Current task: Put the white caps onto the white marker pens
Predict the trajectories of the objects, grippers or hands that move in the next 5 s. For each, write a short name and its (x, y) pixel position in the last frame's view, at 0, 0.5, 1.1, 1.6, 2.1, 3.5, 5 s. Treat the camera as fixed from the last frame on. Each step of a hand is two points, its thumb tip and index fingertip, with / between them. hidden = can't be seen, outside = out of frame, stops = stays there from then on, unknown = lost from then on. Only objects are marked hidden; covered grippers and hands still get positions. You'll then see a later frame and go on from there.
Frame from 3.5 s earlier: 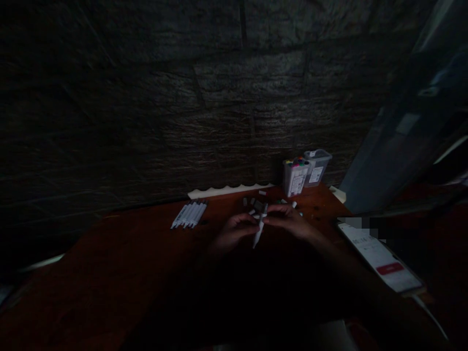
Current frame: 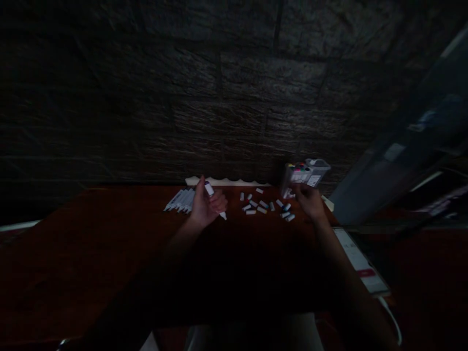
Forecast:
white marker pen: (216, 201) (214, 200) (222, 197) (221, 197) (220, 191) (270, 193) (290, 193)
white pen cap: (209, 189) (207, 187) (212, 184) (212, 186) (206, 186) (260, 202) (278, 208)
white pen cap: hidden hidden hidden hidden (251, 201) (283, 183) (301, 181)
left hand: (203, 176)/(208, 200) (201, 178)/(213, 193) (221, 187)/(221, 188) (221, 188)/(221, 191) (217, 187)/(214, 187) (253, 223)/(253, 212) (186, 195)/(184, 198)
right hand: (293, 184)/(288, 189) (280, 201)/(281, 199) (279, 199)/(277, 197) (247, 195)/(247, 194) (252, 196)/(251, 195) (279, 181)/(279, 185) (312, 178)/(293, 197)

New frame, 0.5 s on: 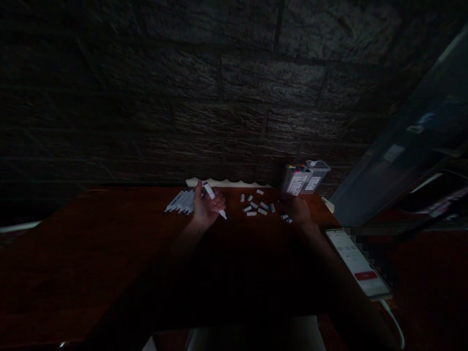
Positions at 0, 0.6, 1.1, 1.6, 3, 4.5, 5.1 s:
white marker pen: (215, 201) (222, 199) (222, 198) (221, 192) (270, 195) (291, 195) (295, 186)
white pen cap: (208, 188) (213, 185) (213, 187) (207, 187) (260, 204) (278, 209) (290, 184)
white pen cap: hidden hidden hidden (252, 202) (284, 184) (302, 183) (302, 178)
left hand: (202, 179)/(214, 195) (222, 188)/(222, 189) (222, 189)/(221, 192) (217, 188)/(215, 188) (254, 225)/(254, 213) (186, 196)/(185, 199) (191, 186)/(189, 189)
right hand: (281, 203)/(282, 200) (280, 200)/(278, 198) (248, 196)/(248, 196) (253, 198)/(252, 196) (280, 183)/(280, 186) (313, 179)/(294, 199) (310, 173)/(294, 191)

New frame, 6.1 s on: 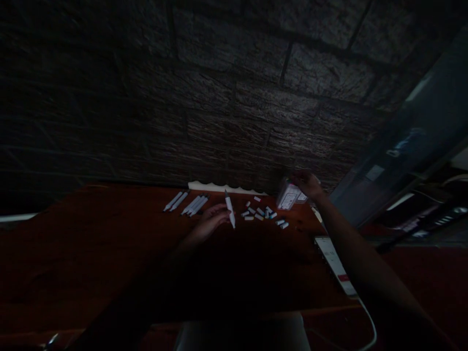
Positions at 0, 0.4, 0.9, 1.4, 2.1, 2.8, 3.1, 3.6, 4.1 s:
white marker pen: (230, 211) (232, 216) (238, 234) (239, 236) (209, 209) (213, 213) (230, 210) (251, 214) (271, 215)
white pen cap: hidden hidden (255, 211) (253, 220) (201, 198) (199, 205) (214, 204) (235, 220) (261, 227)
white pen cap: hidden hidden hidden hidden hidden (236, 225) (246, 216) (270, 207) (283, 201)
left hand: (231, 214)/(232, 209) (233, 216)/(233, 207) (241, 234)/(244, 230) (242, 237)/(245, 231) (193, 187)/(205, 214) (195, 197)/(207, 215) (212, 195)/(219, 205) (235, 223)/(236, 216) (242, 228)/(241, 216)
right hand: (291, 177)/(294, 175) (258, 218)/(258, 220) (260, 212)/(256, 209) (257, 218)/(251, 217) (251, 223)/(246, 218) (239, 229)/(235, 225) (249, 219)/(247, 215) (266, 209)/(265, 208) (279, 198)/(274, 205)

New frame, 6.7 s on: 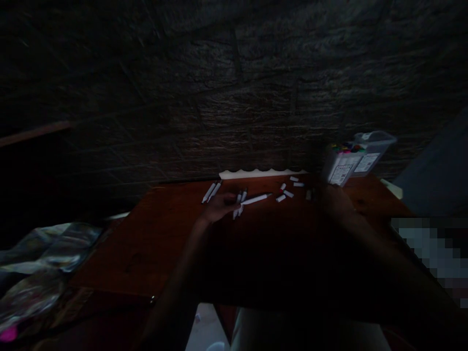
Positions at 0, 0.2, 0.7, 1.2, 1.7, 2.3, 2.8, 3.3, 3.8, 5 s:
white marker pen: (238, 206) (237, 206) (234, 194) (239, 188) (252, 195) (265, 203) (311, 179) (309, 186) (283, 200) (289, 214)
white pen cap: hidden hidden (300, 194) (268, 208) (267, 208) (283, 218) (324, 197) (320, 204) hidden (304, 215)
white pen cap: hidden hidden hidden hidden hidden hidden hidden hidden (256, 187) (278, 213)
left hand: (242, 208)/(240, 201) (241, 211)/(239, 206) (237, 196)/(234, 190) (242, 193)/(240, 182) (255, 202)/(254, 191) (265, 208)/(263, 199) (273, 204)/(274, 198) (283, 206)/(289, 205) (257, 184)/(257, 179) (276, 204)/(272, 220)
right hand: (316, 192)/(315, 194) (317, 192)/(317, 192) (300, 195)/(296, 189) (273, 215)/(270, 207) (271, 215)/(268, 208) (275, 210)/(266, 211) (309, 184)/(303, 181) (311, 188)/(304, 188) (292, 204)/(289, 204) (301, 188)/(289, 203)

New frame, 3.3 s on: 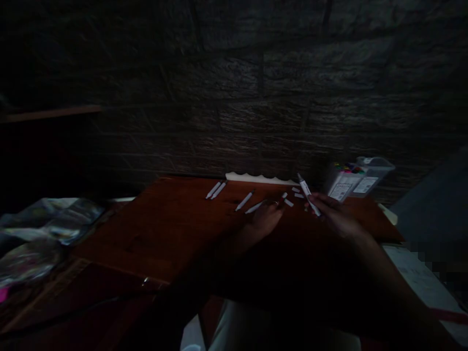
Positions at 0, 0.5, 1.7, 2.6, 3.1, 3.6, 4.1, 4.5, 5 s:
white marker pen: (309, 196) (283, 205) (287, 218) stops
white marker pen: (244, 201) (244, 201) (244, 201) (247, 196) (249, 194) (256, 187) (261, 189) (269, 202) (278, 205)
white pen cap: (317, 212) hidden (300, 219) (307, 226) stops
white pen cap: hidden (261, 188) (277, 216) stops
white pen cap: hidden hidden hidden hidden hidden (294, 205) (286, 204) (285, 208) (294, 198)
left hand: (281, 212)/(287, 212) (261, 187)/(261, 183) (275, 208)/(270, 223) (268, 203)/(266, 204) (252, 190)/(252, 192) (254, 186)/(254, 181) (259, 191)/(258, 184) (273, 207)/(272, 200) (277, 216)/(283, 213)
right hand: (310, 198)/(304, 198) (290, 210)/(287, 211) (301, 197)/(288, 209) unknown

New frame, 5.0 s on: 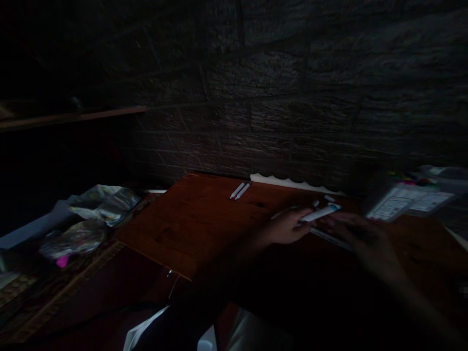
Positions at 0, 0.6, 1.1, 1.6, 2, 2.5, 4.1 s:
white marker pen: (316, 214) (278, 193) (281, 200) (310, 209) (320, 220) (325, 237) (397, 235)
white pen cap: (334, 208) (267, 181) (265, 188) (289, 201) (300, 214) (311, 236) hidden
white pen cap: hidden hidden (315, 224) (333, 219) (338, 226) (339, 240) hidden
left hand: (311, 227)/(318, 224) (256, 174)/(275, 197) (260, 182)/(276, 195) (289, 192)/(297, 195) (305, 202)/(302, 216) (316, 221)/(321, 231) (272, 187)/(322, 196)
right hand: (328, 223)/(325, 217) (366, 230)/(363, 229) (321, 231)/(314, 224) (335, 216)/(326, 220) (340, 220)/(337, 236) (336, 234)/(327, 240) (438, 213)/(413, 239)

